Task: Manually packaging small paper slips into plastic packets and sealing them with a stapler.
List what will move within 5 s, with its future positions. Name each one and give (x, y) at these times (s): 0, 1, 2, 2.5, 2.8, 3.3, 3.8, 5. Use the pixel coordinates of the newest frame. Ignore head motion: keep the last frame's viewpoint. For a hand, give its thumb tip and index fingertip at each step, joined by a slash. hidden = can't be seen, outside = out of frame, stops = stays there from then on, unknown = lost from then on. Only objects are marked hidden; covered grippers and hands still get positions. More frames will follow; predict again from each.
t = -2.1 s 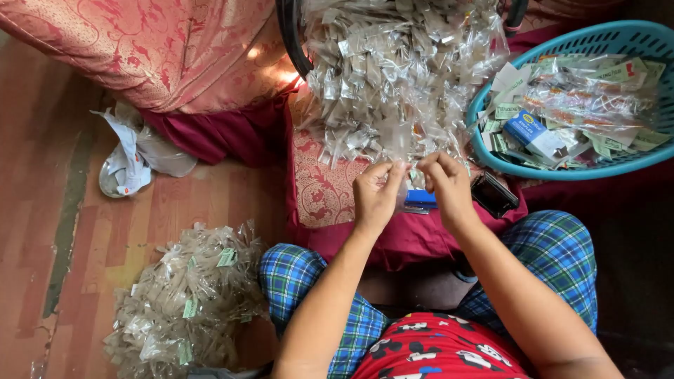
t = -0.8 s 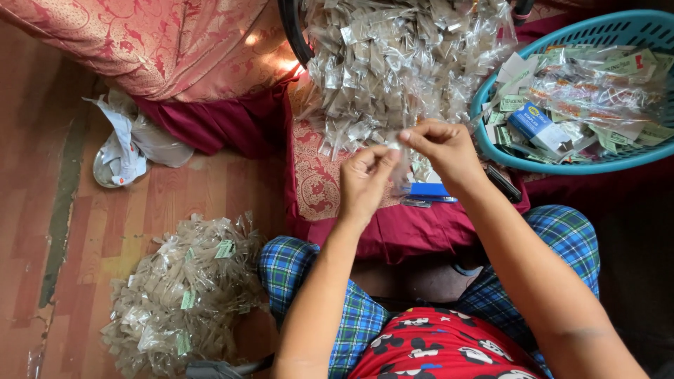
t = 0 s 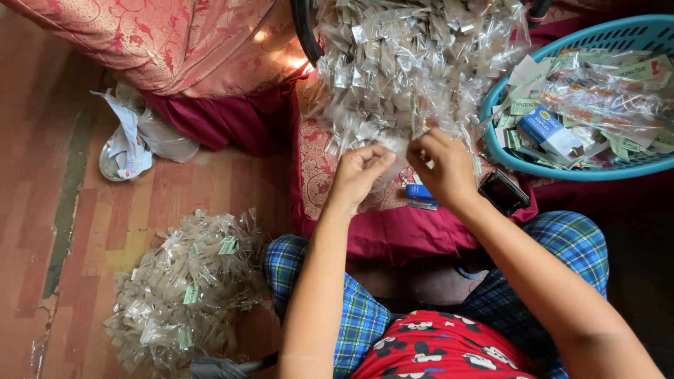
bunch of clear plastic packets: (392, 158) (391, 163) (370, 150) (391, 165) (406, 173) (411, 173) (392, 161) (386, 156)
left hand: (393, 154)/(393, 157) (383, 146)/(389, 149) (369, 134)/(377, 139) (392, 159)/(393, 161) (407, 167)/(409, 165) (418, 169)/(419, 173) (391, 150)/(398, 154) (387, 144)/(394, 149)
right hand: (407, 151)/(410, 152) (387, 149)/(399, 120) (421, 160)/(422, 148) (414, 150)/(415, 147) (423, 122)/(426, 107) (418, 135)/(411, 88) (411, 119)/(412, 116) (483, 96)/(533, 98)

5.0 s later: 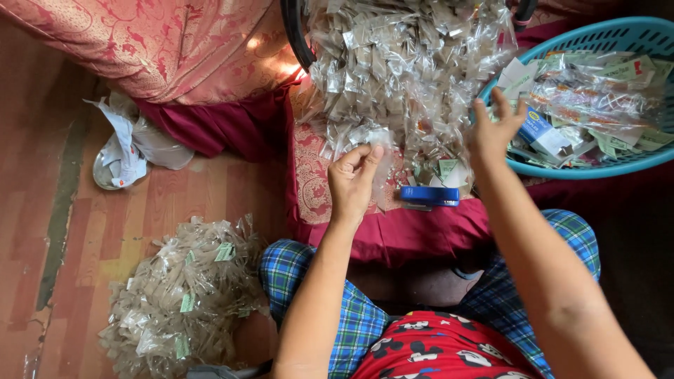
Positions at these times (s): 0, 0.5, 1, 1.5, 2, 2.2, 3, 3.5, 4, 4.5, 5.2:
bunch of clear plastic packets: (379, 160) (400, 169) (385, 166) (394, 173) (423, 170) (528, 150) (629, 202) (612, 203) (456, 201) (434, 195) (412, 207)
green printed paper label: (450, 171) (450, 171) (450, 171) (450, 171) (450, 171) (450, 171) (456, 173) (434, 158) (434, 176) (390, 167) (393, 175)
left hand: (379, 148)/(386, 152) (404, 162)/(407, 161) (381, 150)/(386, 151) (394, 151)/(400, 156) (412, 162)/(416, 168) (425, 170)/(428, 166) (439, 179)/(443, 169) (420, 162)/(428, 147) (414, 183)/(429, 169) (388, 169)/(394, 163) (402, 183)/(400, 174)
right hand: (472, 99)/(521, 100) (427, 119)/(432, 102) (418, 132)/(419, 133) (388, 144)/(389, 141) (427, 147)/(424, 145) (577, 111)/(563, 117) outside/(669, 167) (657, 160)/(644, 158) (445, 182)/(445, 179) (432, 156)/(431, 151) (403, 176)/(409, 173)

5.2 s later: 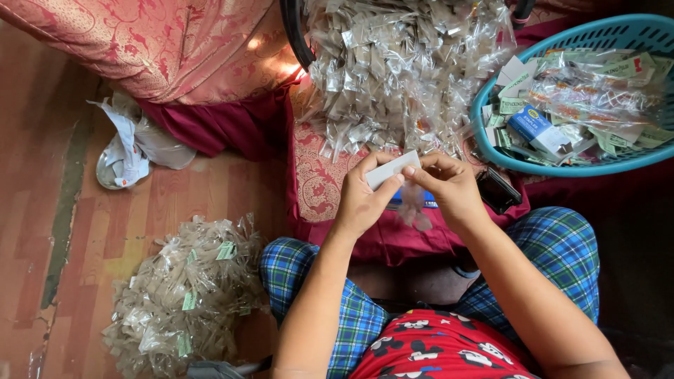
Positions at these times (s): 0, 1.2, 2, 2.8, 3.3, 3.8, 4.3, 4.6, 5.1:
bunch of clear plastic packets: (412, 200) (364, 175) (395, 180) (366, 167) (339, 180) stops
green printed paper label: (393, 169) (350, 148) (383, 164) (367, 151) (418, 155) stops
blue stapler: (413, 199) (426, 128) (409, 126) (410, 201) stops
bunch of clear plastic packets: hidden hidden hidden hidden (383, 176) (390, 168) (386, 161) (400, 161) (389, 170)
left hand: (401, 177)/(400, 168) (363, 152)/(364, 171) (397, 167)/(387, 181) (369, 168)/(363, 173) (398, 171)/(398, 168) (393, 171)/(396, 141) (383, 161)/(389, 144) (405, 166)/(406, 170) (395, 161)/(398, 169)
right hand: (403, 170)/(409, 167) (403, 143)/(417, 127) (414, 84)/(404, 118) (415, 151)/(425, 150) (427, 124)/(424, 131) (477, 163)/(459, 173) (421, 150)/(421, 139) (398, 154)/(399, 151) (517, 208)/(532, 191)

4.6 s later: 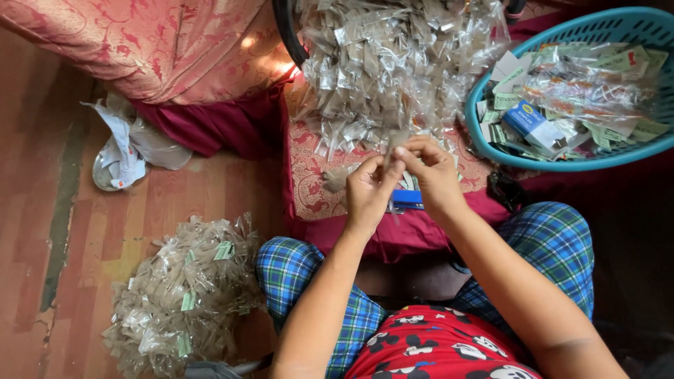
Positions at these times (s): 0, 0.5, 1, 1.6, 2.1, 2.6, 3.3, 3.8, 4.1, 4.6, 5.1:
black rectangular case: (507, 192) (506, 186) (453, 181) stops
bunch of clear plastic packets: (396, 158) (385, 167) (381, 167) (393, 158) (394, 167) (390, 170) (384, 199) (375, 190) (373, 189) (384, 166) (389, 160)
left hand: (401, 163)/(402, 168) (390, 159)/(394, 166) (383, 157)/(391, 159) (405, 170)/(371, 132) (396, 165)/(378, 137) (384, 161)/(387, 157) (384, 158)/(405, 182) (367, 154)/(378, 152) (363, 154)/(343, 123) (387, 165)/(350, 124) (395, 158)/(404, 161)
right hand: (394, 152)/(395, 148) (514, 203)/(529, 186) (451, 175)/(455, 173) (398, 140)/(396, 148) (421, 130)/(415, 138) (396, 205)/(387, 199) (393, 246)/(373, 234) (385, 258)/(373, 252) (382, 260)/(375, 243) (391, 172)/(394, 146) (394, 149)/(391, 149)

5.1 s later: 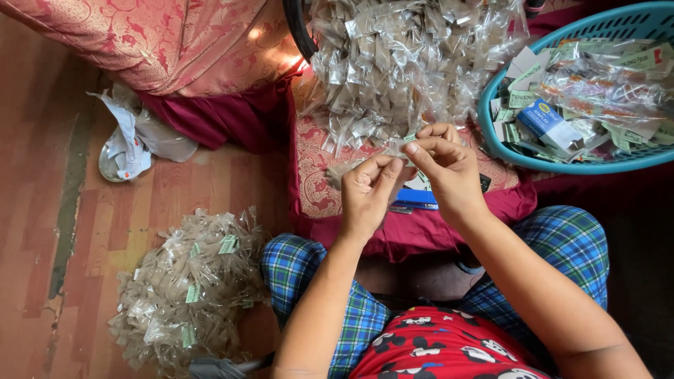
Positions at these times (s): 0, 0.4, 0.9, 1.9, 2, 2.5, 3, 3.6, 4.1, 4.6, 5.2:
bunch of clear plastic packets: (398, 160) (383, 157) (387, 155) (384, 175) (386, 175) (382, 154) (379, 150) (381, 157) (380, 156) (323, 140) (366, 152)
left hand: (405, 158)/(414, 161) (379, 153)/(386, 155) (387, 147)/(388, 151) (380, 147)/(387, 147) (383, 148)/(388, 149) (381, 148)/(383, 152) (379, 142)/(382, 148) (378, 144)/(384, 144) (377, 143)/(380, 144) (319, 130)/(325, 133) (364, 145)/(367, 145)
right hand: (404, 148)/(400, 148) (415, 102)/(423, 101) (385, 113)/(390, 116) (382, 137)/(382, 130) (384, 133)/(381, 132) (397, 95)/(398, 97) (400, 87)/(404, 87) (379, 137)/(379, 124) (381, 129)/(379, 127) (382, 117)/(387, 110) (395, 42)/(397, 48)

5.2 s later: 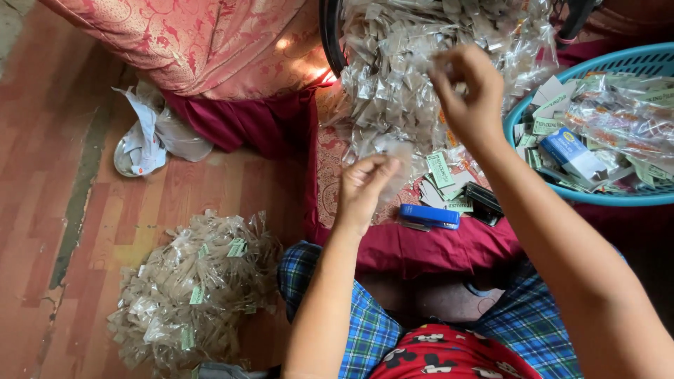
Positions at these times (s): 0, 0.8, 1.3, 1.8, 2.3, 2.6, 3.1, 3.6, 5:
bunch of clear plastic packets: (396, 193) (396, 193) (396, 193) (396, 193) (396, 193) (396, 193) (492, 231) (485, 243) (466, 208)
green printed paper label: (439, 168) (439, 168) (439, 168) (439, 168) (439, 168) (437, 175) (419, 164) (441, 173) (416, 158)
bunch of clear plastic packets: (395, 171) (464, 228) (432, 209) (438, 207) (543, 182) (535, 215) (470, 207) (474, 211) (430, 208)
left hand: (394, 164)/(397, 164) (468, 229)/(468, 225) (435, 179)/(439, 182) (444, 188)/(448, 194) (389, 164)/(391, 157) (403, 188)/(403, 176) (412, 172)/(423, 176) (423, 186)/(426, 203) (412, 171)/(407, 159)
right hand: (433, 68)/(435, 73) (456, 162)/(457, 155) (430, 180)/(438, 163) (437, 175)/(439, 173) (586, 152)/(573, 156) (569, 162)/(560, 160) (459, 189)/(459, 186) (452, 185)/(454, 183) (413, 163)/(458, 112)

